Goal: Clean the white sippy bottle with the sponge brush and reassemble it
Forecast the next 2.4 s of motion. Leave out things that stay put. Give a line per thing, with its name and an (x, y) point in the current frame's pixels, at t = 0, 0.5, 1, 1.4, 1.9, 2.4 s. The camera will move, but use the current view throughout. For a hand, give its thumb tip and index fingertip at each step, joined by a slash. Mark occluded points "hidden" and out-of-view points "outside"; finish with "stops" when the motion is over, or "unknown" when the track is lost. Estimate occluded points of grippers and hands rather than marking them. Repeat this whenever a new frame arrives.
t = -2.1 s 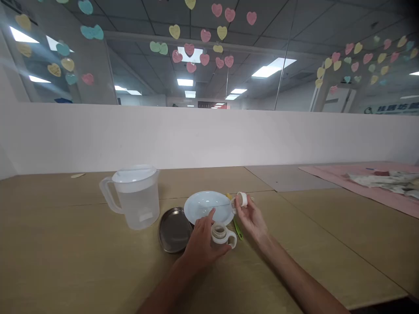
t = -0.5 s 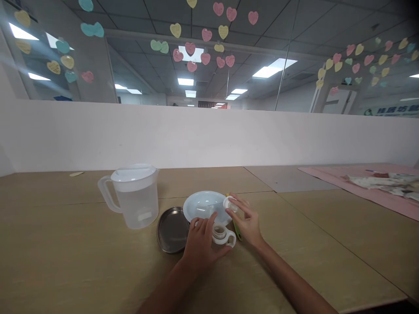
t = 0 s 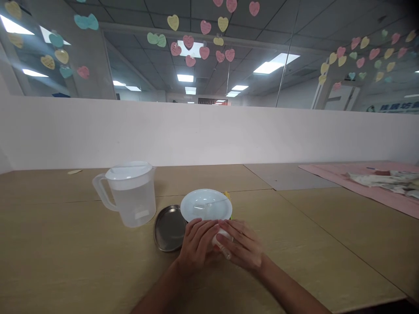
white screw collar ring: (223, 237) (199, 214) (197, 217) (204, 218) stops
clear spout with weighted straw: (224, 249) (248, 216) (219, 215) (208, 209) stops
left hand: (218, 249)/(220, 228) (201, 225)/(195, 207) (198, 217)/(196, 215) (167, 201)/(139, 196) unknown
right hand: (221, 245)/(216, 240) (237, 221)/(236, 212) (218, 213)/(221, 210) (234, 206)/(228, 206) (223, 230)/(217, 229) (224, 229)/(218, 229)

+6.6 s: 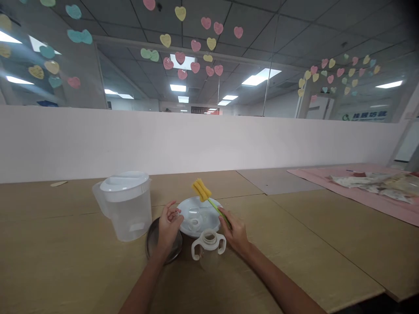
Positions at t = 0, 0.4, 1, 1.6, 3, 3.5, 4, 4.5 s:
yellow sponge brush with green handle: (210, 201) (202, 213) (205, 213) (200, 214) (210, 209) (205, 217) (205, 215) (210, 214)
clear bottle cap: hidden hidden hidden hidden (189, 217) (186, 217) (180, 216) (179, 219)
clear spout with weighted straw: (177, 211) (178, 212) (177, 211) (168, 206) (158, 231) stops
left hand: (183, 215)/(176, 203) (184, 214)/(169, 200) (180, 208)/(178, 204) (177, 208)/(176, 205) (191, 219)/(192, 221) (190, 216)/(191, 210) (184, 219)/(180, 199) (184, 214)/(188, 211)
right hand: (221, 220)/(217, 210) (220, 225)/(214, 220) (220, 222)/(216, 221) (219, 224)/(213, 217) (225, 216)/(220, 213) (221, 222)/(216, 218) (221, 216)/(220, 221) (225, 216)/(232, 227)

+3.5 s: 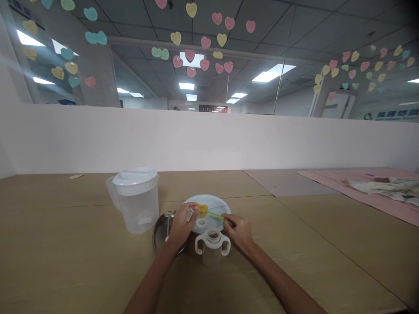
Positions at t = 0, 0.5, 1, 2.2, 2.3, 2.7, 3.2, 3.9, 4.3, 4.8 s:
yellow sponge brush with green handle: (211, 214) (210, 212) (216, 212) (217, 211) (217, 211) (217, 210) (217, 209) (219, 203) (219, 203) (213, 213)
clear bottle cap: (192, 213) (186, 212) (185, 215) (172, 215) (172, 215) (171, 212) (173, 217) (170, 218) stops
left hand: (196, 212)/(197, 207) (190, 215)/(187, 195) (191, 210)/(194, 207) (176, 215)/(171, 209) (176, 215)/(171, 209) (175, 213)/(170, 209) (176, 219)/(174, 215) unknown
right hand: (227, 220)/(222, 216) (227, 214)/(226, 219) (231, 214)/(237, 226) (237, 210)/(242, 225) (237, 211)/(242, 225) (238, 211)/(242, 224) (238, 210)/(241, 224) (237, 206)/(236, 219) (238, 206)/(235, 218) (233, 212)/(236, 224)

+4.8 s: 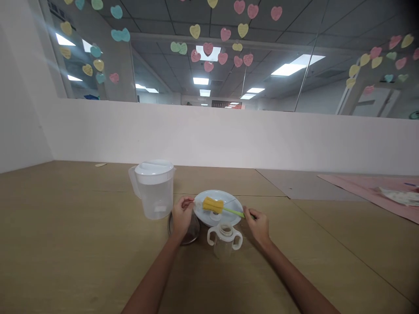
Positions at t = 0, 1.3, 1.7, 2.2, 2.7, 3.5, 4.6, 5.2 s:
white screw collar ring: (215, 216) (215, 216) (211, 217) (208, 214) (210, 213) (214, 211) (207, 214) (207, 213)
yellow sponge brush with green handle: (225, 208) (229, 214) (226, 214) (231, 208) (229, 207) (233, 208) (227, 210) (225, 211)
left hand: (194, 204)/(195, 201) (190, 215)/(190, 217) (208, 216)/(206, 213) (203, 213)/(207, 207) (204, 213)/(208, 208) (209, 216)/(208, 220) stops
right hand: (245, 209)/(247, 221) (246, 209)/(250, 219) (245, 210)/(247, 220) (249, 206)/(253, 219) (249, 207)/(254, 219) (251, 206)/(254, 214) (246, 208)/(247, 217) (243, 209)/(244, 219)

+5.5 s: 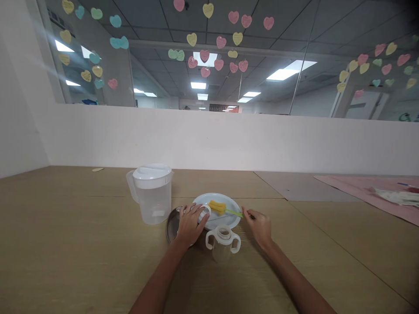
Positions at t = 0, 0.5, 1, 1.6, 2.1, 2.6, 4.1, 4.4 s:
sippy bottle with white handles: (223, 244) (223, 244) (223, 244) (223, 244) (223, 244) (221, 242) (194, 213) (192, 211)
white screw collar ring: (205, 212) (204, 207) (199, 212) (189, 219) (190, 228) (188, 229) hidden hidden
left hand: (207, 216)/(207, 210) (207, 212)/(201, 206) (203, 214)/(201, 203) (188, 221)/(189, 215) (192, 226)/(192, 222) (226, 242)/(225, 224) (202, 214)/(197, 201) (199, 212)/(195, 200)

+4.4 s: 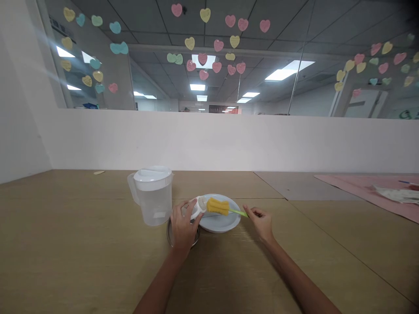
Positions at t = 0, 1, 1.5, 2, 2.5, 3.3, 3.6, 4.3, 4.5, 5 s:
sippy bottle with white handles: (192, 212) (209, 222) (197, 211) (199, 213) (198, 211) (194, 210) (193, 210) (188, 208) (188, 209) (192, 211)
yellow sponge brush with green handle: (230, 209) (224, 222) (213, 214) (214, 213) (214, 209) (222, 207) (223, 206) (226, 199) (230, 196) (233, 194)
left hand: (200, 213)/(196, 201) (208, 221)/(219, 216) (197, 215)/(208, 208) (196, 216)/(208, 207) (195, 215)/(206, 207) (193, 213)/(203, 205) (192, 212)/(203, 205) (187, 212)/(198, 202) (187, 213)/(198, 203) (193, 214)/(204, 207)
right hand: (245, 207)/(250, 219) (240, 218)/(242, 226) (256, 204)/(259, 218) (232, 220)/(232, 214) (239, 213)/(239, 209) (244, 209)/(244, 203) (244, 209)/(245, 203) (249, 207)/(249, 202) (251, 206)/(250, 203) (251, 205)/(253, 203)

